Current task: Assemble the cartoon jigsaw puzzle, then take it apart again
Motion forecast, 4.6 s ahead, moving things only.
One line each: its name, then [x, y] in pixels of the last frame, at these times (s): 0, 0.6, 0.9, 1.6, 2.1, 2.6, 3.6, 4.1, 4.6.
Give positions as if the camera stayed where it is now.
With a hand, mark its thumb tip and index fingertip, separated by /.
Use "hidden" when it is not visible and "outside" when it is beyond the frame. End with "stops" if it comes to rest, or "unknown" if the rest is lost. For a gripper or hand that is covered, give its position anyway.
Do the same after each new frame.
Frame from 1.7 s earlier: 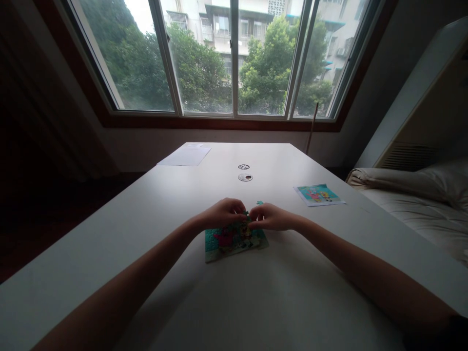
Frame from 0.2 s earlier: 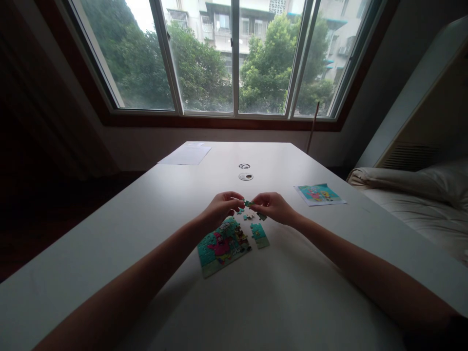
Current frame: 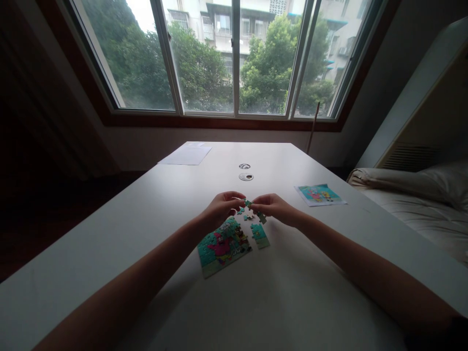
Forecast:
teal puzzle edge strip: [260, 236] [260, 236] [260, 236] [260, 236] [260, 238] [263, 238] [250, 201] stops
left hand: [248, 204]/[246, 201] [249, 207]/[249, 204] [254, 213]/[252, 214] [245, 205]/[249, 202] [244, 212]/[245, 213] [245, 216]/[247, 217] [250, 203]/[248, 205] [249, 200]/[248, 205] [249, 199]/[247, 203]
right hand: [251, 209]/[249, 212] [252, 206]/[252, 206] [252, 203]/[251, 197] [255, 201]/[254, 199] [263, 247]/[255, 228] [262, 243]/[256, 228] [255, 198]/[255, 197] stops

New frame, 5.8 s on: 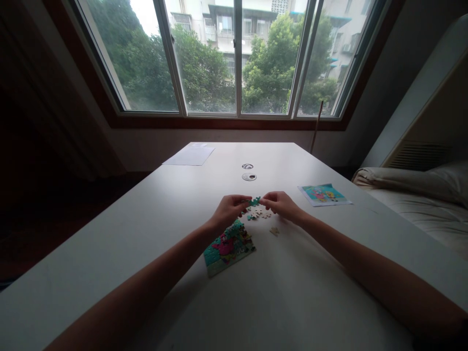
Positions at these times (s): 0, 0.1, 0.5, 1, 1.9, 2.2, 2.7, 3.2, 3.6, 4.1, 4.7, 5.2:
cartoon jigsaw puzzle: [228, 249] [228, 249] [228, 249] [228, 249] [239, 251] [241, 252] [241, 253] [247, 257] [247, 260] [248, 258] [249, 267] [251, 268]
left hand: [254, 203]/[254, 199] [255, 204]/[255, 200] [253, 205]/[253, 198] [229, 221]/[228, 217] [221, 246]/[217, 237] [227, 245]/[225, 236] [227, 245]/[226, 238] [228, 240]/[229, 238] [231, 227]/[235, 224] [236, 260]/[236, 239] [246, 249]/[246, 238] [249, 246]/[245, 242]
right hand: [259, 200]/[261, 205] [259, 201]/[260, 203] [257, 205]/[257, 206] [275, 236]/[272, 227] [256, 228]/[256, 224] [254, 235]/[249, 225] [261, 242]/[256, 235] [260, 247]/[259, 239] [257, 229]/[255, 226] [258, 251]/[255, 231] [257, 243]/[253, 234] [252, 236]/[253, 233]

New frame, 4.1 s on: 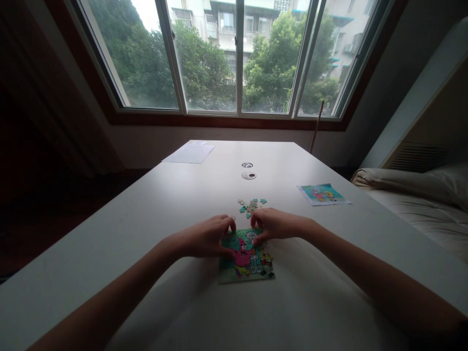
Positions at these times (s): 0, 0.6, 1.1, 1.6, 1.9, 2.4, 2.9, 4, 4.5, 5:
cartoon jigsaw puzzle: [245, 256] [246, 265] stops
green and white puzzle section: hidden hidden [253, 235] [254, 230] [252, 222] [251, 206] [250, 208] stops
left hand: [233, 259]/[234, 237] [243, 248]/[244, 237] [247, 245]/[243, 240] [246, 253]/[248, 243] [248, 220]/[247, 217] [251, 202]/[249, 202] [250, 208]/[248, 207] [252, 209]/[248, 213] [253, 210]/[250, 212] [250, 211]/[244, 215]
right hand: [255, 249]/[253, 230] [255, 242]/[250, 233] [250, 234]/[250, 232] [251, 231]/[252, 229] [248, 223]/[248, 219] [252, 208]/[251, 206] [252, 212]/[249, 202] [253, 213]/[253, 209] [253, 216]/[250, 205] [252, 214]/[249, 202]

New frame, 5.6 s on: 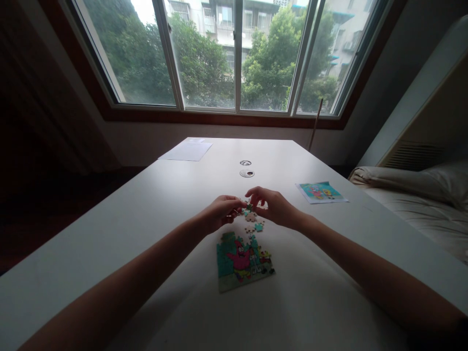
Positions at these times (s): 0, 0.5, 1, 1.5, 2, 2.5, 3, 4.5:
cartoon jigsaw puzzle: [244, 262] [244, 262] [244, 262] [256, 263] [256, 262] [257, 248] [263, 253] [268, 263]
dark green puzzle section: hidden hidden hidden hidden hidden [247, 223] [251, 223] [253, 205]
left hand: [249, 205]/[243, 209] [240, 210]/[239, 209] [240, 215]/[240, 217] [244, 260]/[241, 234] [245, 243]/[241, 229] [258, 220]/[256, 213] [256, 226]/[257, 216] [253, 205]/[248, 203]
right hand: [253, 210]/[247, 199] [255, 221]/[251, 211] [254, 237]/[253, 228] [264, 259]/[263, 239] [265, 260]/[261, 237] [259, 237]/[259, 233] [259, 233]/[263, 235] [257, 209]/[257, 203]

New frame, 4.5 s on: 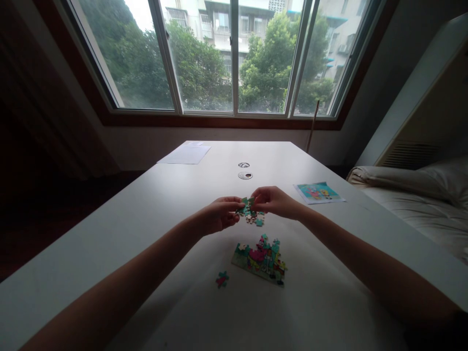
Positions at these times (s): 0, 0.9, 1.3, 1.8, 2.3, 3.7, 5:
cartoon jigsaw puzzle: [261, 260] [261, 260] [261, 260] [261, 260] [261, 260] [261, 260] [270, 255]
pink and teal puzzle piece: [222, 279] [222, 279] [222, 279] [222, 279] [222, 279] [229, 213] hidden
left hand: [247, 205]/[242, 204] [243, 205]/[239, 201] [243, 207]/[240, 203] [246, 209]/[241, 204] [245, 206]/[243, 201] [226, 218]/[230, 217] [249, 254]/[249, 241]
right hand: [251, 209]/[251, 204] [254, 217]/[251, 212] [252, 222]/[252, 217] [249, 209]/[251, 209] [250, 202]/[249, 203] [255, 217]/[247, 218] [267, 262]/[251, 236]

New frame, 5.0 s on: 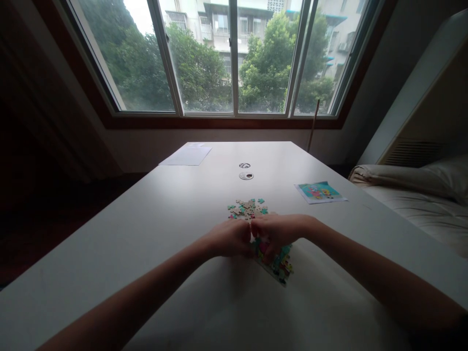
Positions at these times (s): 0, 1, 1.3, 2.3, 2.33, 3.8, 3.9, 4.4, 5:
cartoon jigsaw puzzle: [273, 258] [274, 261] [273, 261] [255, 261] stops
small green puzzle corner section: hidden hidden [254, 247] [250, 210] [251, 209] [253, 217] [256, 214] [255, 211] hidden
left hand: [252, 257]/[252, 243] [239, 218]/[241, 213] [243, 242]/[242, 239] [252, 214]/[248, 222] [251, 212]/[247, 221] [257, 242]/[250, 232] [258, 230]/[253, 229] [253, 218]/[252, 223] [250, 235]/[248, 223]
right hand: [270, 264]/[254, 239] [270, 261]/[262, 246] [261, 255]/[258, 244] [253, 212]/[252, 212] [253, 212]/[252, 211] [255, 219]/[256, 217] [254, 215]/[257, 213] [257, 210]/[260, 212] [264, 233]/[265, 225]

